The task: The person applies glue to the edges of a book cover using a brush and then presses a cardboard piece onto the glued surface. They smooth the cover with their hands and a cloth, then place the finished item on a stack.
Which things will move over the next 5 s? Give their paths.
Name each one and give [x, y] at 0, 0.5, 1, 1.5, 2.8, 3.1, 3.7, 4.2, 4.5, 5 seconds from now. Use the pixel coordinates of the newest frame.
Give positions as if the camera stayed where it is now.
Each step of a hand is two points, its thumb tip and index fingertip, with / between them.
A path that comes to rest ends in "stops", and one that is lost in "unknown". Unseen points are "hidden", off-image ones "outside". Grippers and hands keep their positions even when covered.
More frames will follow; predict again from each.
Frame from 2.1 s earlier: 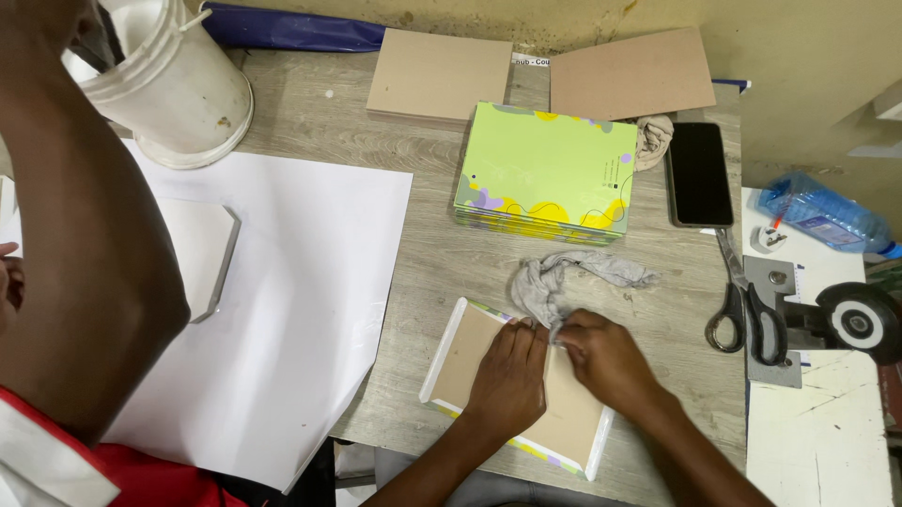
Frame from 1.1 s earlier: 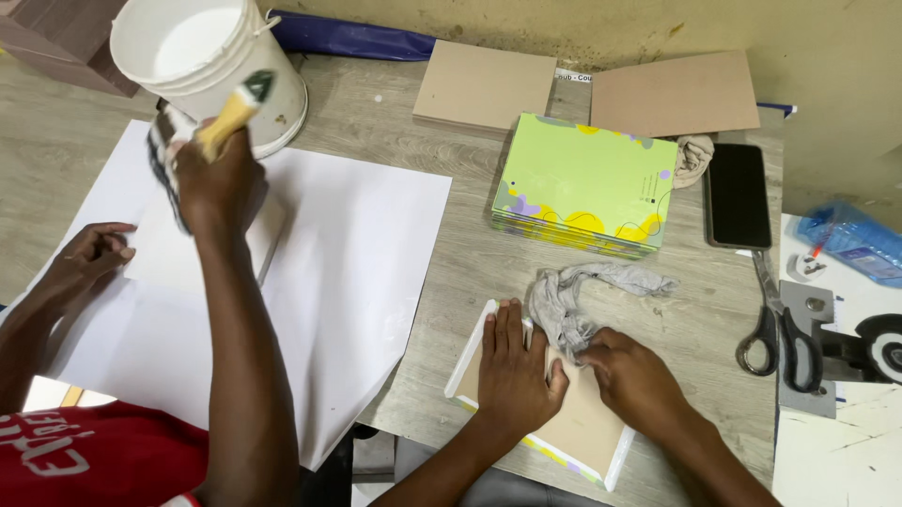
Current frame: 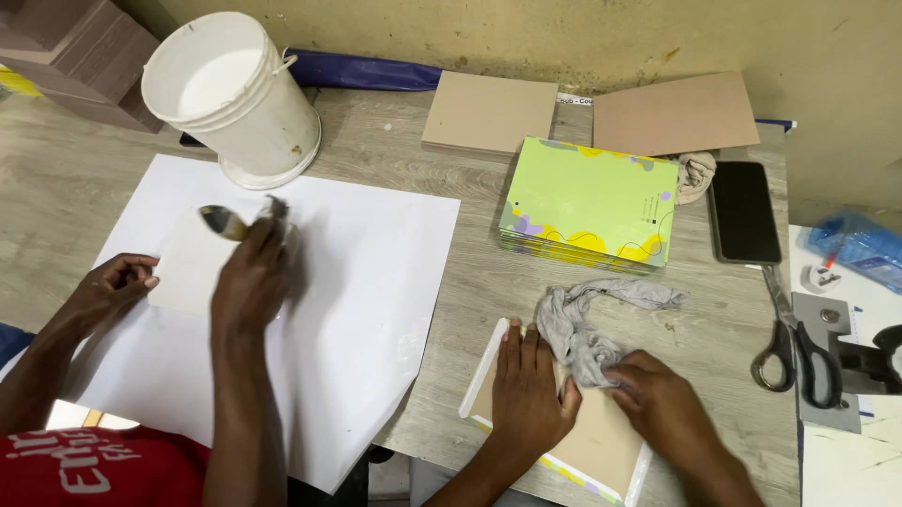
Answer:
cardboard book cover with green patterned wrap: [561, 415] [563, 421] [563, 413] [566, 415] [596, 481] [626, 506] [622, 505] [595, 496] [593, 450] [618, 497]
grey cloth rag: [585, 324] [517, 281] [549, 279] [604, 315] [693, 336] stops
left hand: [571, 380]/[545, 340] [554, 369]/[538, 363] [540, 373]/[539, 357] [538, 371]/[538, 362] [515, 394]/[512, 405] [517, 424]/[519, 439] [536, 408]/[530, 431] [454, 430]/[543, 438] [494, 476]/[533, 450] [551, 460]/[558, 469]
right hand: [609, 395]/[602, 371] [509, 317]/[504, 328] [542, 332]/[545, 334] [637, 379]/[655, 393] [522, 387]/[529, 411] [532, 424]/[545, 440] [542, 420]/[541, 434] [600, 437]/[592, 447] [679, 368]/[669, 355] [615, 472]/[613, 396]

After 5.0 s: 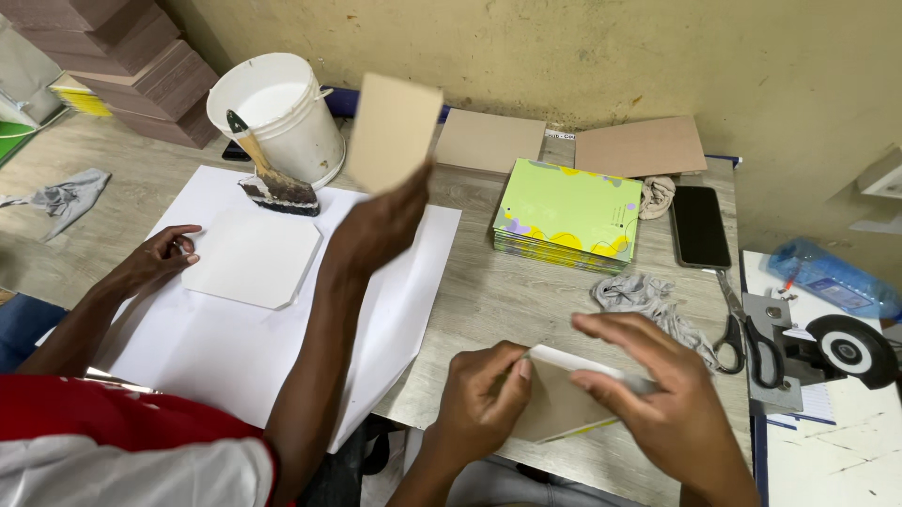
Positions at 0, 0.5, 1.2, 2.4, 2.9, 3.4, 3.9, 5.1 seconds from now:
cardboard book cover with green patterned wrap: [578, 394] [520, 428] [521, 422] [533, 377] [537, 387] [520, 399] [515, 416] [517, 407]
grey cloth rag: [648, 306] [648, 306] [648, 306] [648, 306] [648, 306] [648, 306] [547, 289] [528, 280]
left hand: [527, 363]/[533, 380] [549, 385]/[538, 393] [525, 339]/[506, 364] [506, 321]/[507, 299] [542, 338]/[544, 302] [527, 352]/[548, 331] [519, 352]/[532, 352] [509, 355]/[523, 354]
right hand: [576, 378]/[575, 322] [564, 382]/[562, 384] [551, 369]/[535, 347] [576, 305]/[568, 302] [544, 346]/[555, 313] [657, 366]/[673, 341] [542, 339]/[539, 336] [533, 335]/[542, 331]

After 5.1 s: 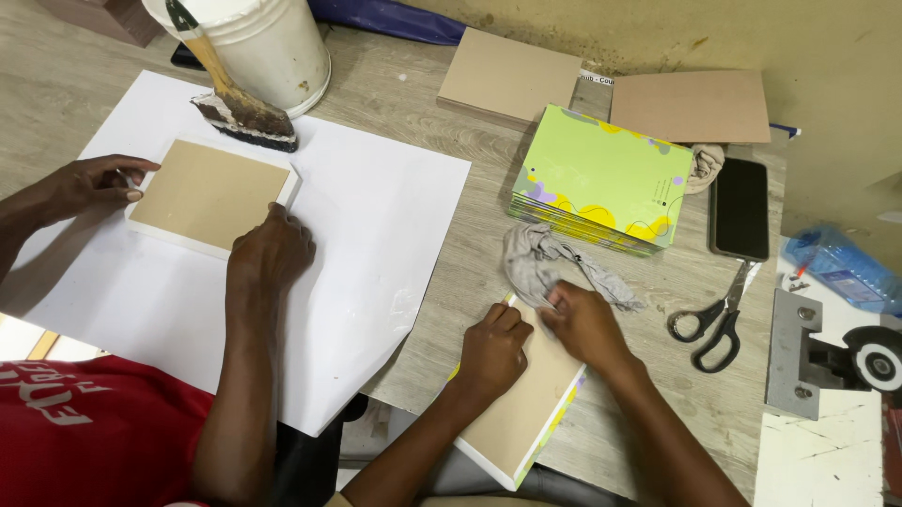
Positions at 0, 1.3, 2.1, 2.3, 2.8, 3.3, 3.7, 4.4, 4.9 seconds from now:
cardboard book cover with green patterned wrap: [517, 393] [523, 391] [590, 417] [594, 431] [609, 446] [543, 370] [554, 442] [557, 505] outside
grey cloth rag: [552, 265] [820, 432] stops
left hand: [513, 336]/[528, 336] [510, 318]/[512, 285] [515, 343]/[536, 373] [517, 366]/[546, 350] [542, 378]/[565, 395] [416, 333]/[430, 298] [569, 451]/[593, 415] [587, 452]/[576, 446] [573, 427]/[550, 454]
right hand: [541, 316]/[551, 311] [628, 351]/[627, 337] [697, 350]/[658, 368] [707, 346]/[671, 374] [698, 363]/[682, 418] [636, 413]/[608, 399] [635, 455]/[618, 435] [616, 449]/[615, 455] [589, 456]/[575, 434]

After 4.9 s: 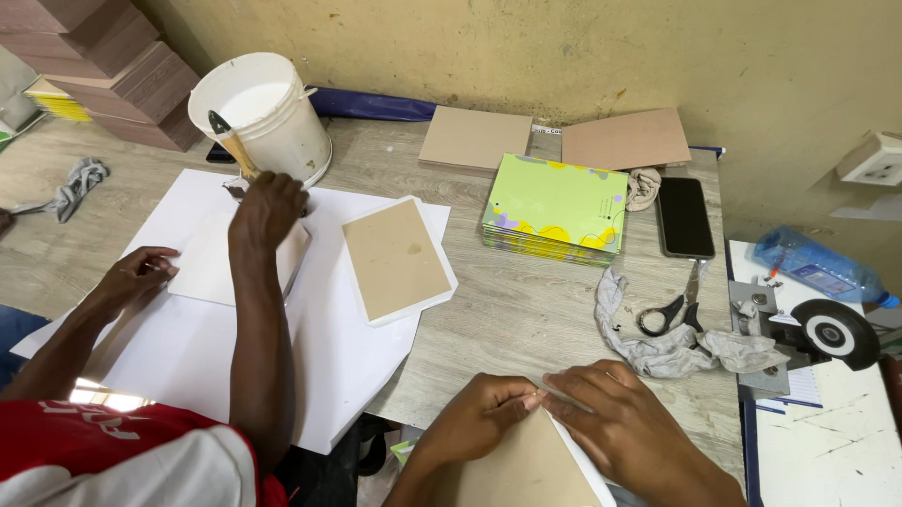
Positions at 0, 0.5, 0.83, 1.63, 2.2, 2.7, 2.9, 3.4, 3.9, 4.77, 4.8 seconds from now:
cardboard book cover with green patterned wrap: [524, 468] [518, 464] [508, 424] [602, 456] [602, 472] [604, 473] [605, 473] [598, 440] [523, 444] [523, 372] [523, 373]
left hand: [538, 396]/[523, 423] [527, 404]/[521, 420] [466, 333]/[454, 368] [568, 408]/[566, 389] [565, 411]/[568, 419] [585, 404]/[587, 404] [576, 401]/[570, 412] [469, 349]/[544, 375] [489, 363]/[464, 390] [539, 335]/[532, 298] [539, 335]/[540, 302]
right hand: [556, 421]/[541, 402] [547, 393]/[544, 403] [607, 427]/[565, 399] [568, 410]/[589, 435] [566, 420]/[567, 443] [581, 412]/[565, 419] [571, 413]/[583, 444] [625, 374]/[620, 403] [581, 393]/[565, 397] [548, 339]/[562, 309] [549, 335]/[559, 307]

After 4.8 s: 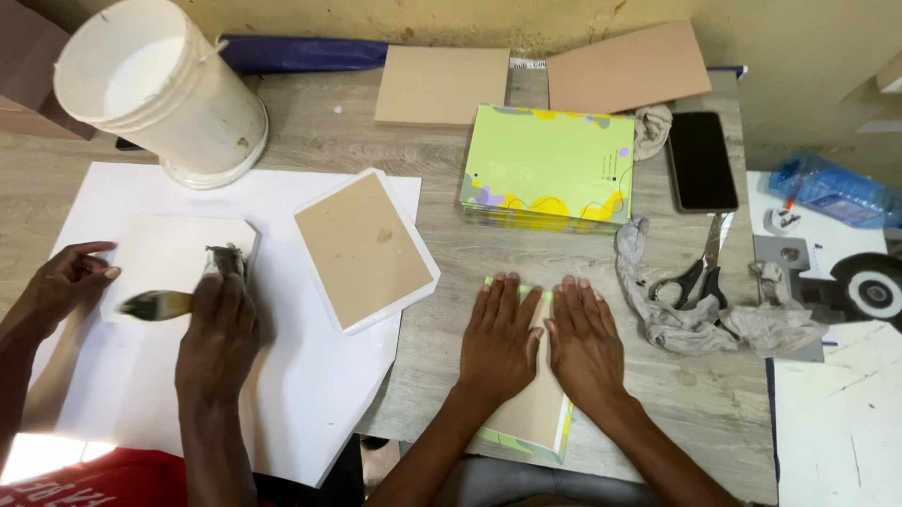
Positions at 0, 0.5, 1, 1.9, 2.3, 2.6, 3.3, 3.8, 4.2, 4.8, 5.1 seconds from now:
cardboard book cover with green patterned wrap: [524, 372] [501, 397] [499, 408] [499, 406] [498, 403] [501, 404] [495, 405] [532, 439] [572, 471] [496, 393] [515, 396]
grey cloth rag: [691, 323] [691, 323] [567, 295] [603, 333] [627, 349] [681, 362] [724, 348] stops
left hand: [539, 329]/[537, 289] [545, 364]/[547, 327] [523, 357]/[529, 358] [512, 356]/[518, 366] [505, 352]/[515, 364] [499, 360]/[520, 353] [506, 345]/[505, 314] [533, 345]/[494, 380] [509, 387]/[546, 394] [359, 355]/[398, 335] [388, 368]/[425, 362]
right hand: [550, 323]/[559, 288] [584, 382]/[586, 352] [525, 319]/[520, 321] [567, 361]/[571, 368] [581, 380]/[586, 384] [685, 395]/[670, 382] [575, 370]/[582, 345] [580, 399]/[562, 374] [667, 374]/[641, 378] [594, 422]/[581, 431] [640, 389]/[618, 414]

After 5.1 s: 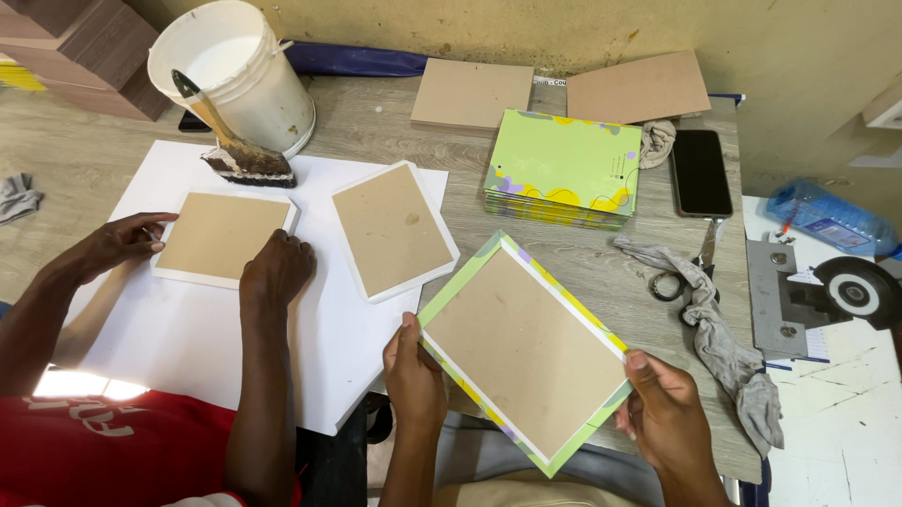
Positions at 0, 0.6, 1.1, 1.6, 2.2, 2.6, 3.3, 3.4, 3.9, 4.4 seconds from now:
cardboard book cover with green patterned wrap: [521, 353] [541, 294] [574, 174] [557, 161] stops
grey cloth rag: [715, 338] [715, 338] [715, 338] [715, 338] [715, 338] [715, 338] [715, 338] [715, 338] [711, 340] [691, 350]
cardboard book cover with white paper flaps: [393, 230] [393, 230] [393, 230] [391, 227] [516, 328] [554, 380] [538, 316] [536, 322] [534, 353] [534, 355]
left hand: [412, 318]/[444, 318] [473, 370]/[498, 363] [340, 306]/[336, 293] [367, 265]/[351, 262] [418, 328]/[439, 295] [501, 333]/[519, 297] [517, 295]/[523, 261] [551, 303]/[561, 269] [545, 330]/[563, 313] [541, 338]/[555, 307]
right hand: [634, 353]/[613, 378] [610, 357]/[594, 358] [526, 220]/[509, 229] [512, 250]/[494, 260] [568, 333]/[550, 315] [593, 351]/[578, 336] [576, 303]/[581, 276] [575, 308]/[580, 278] [590, 264]/[586, 254] [566, 314]/[565, 318]

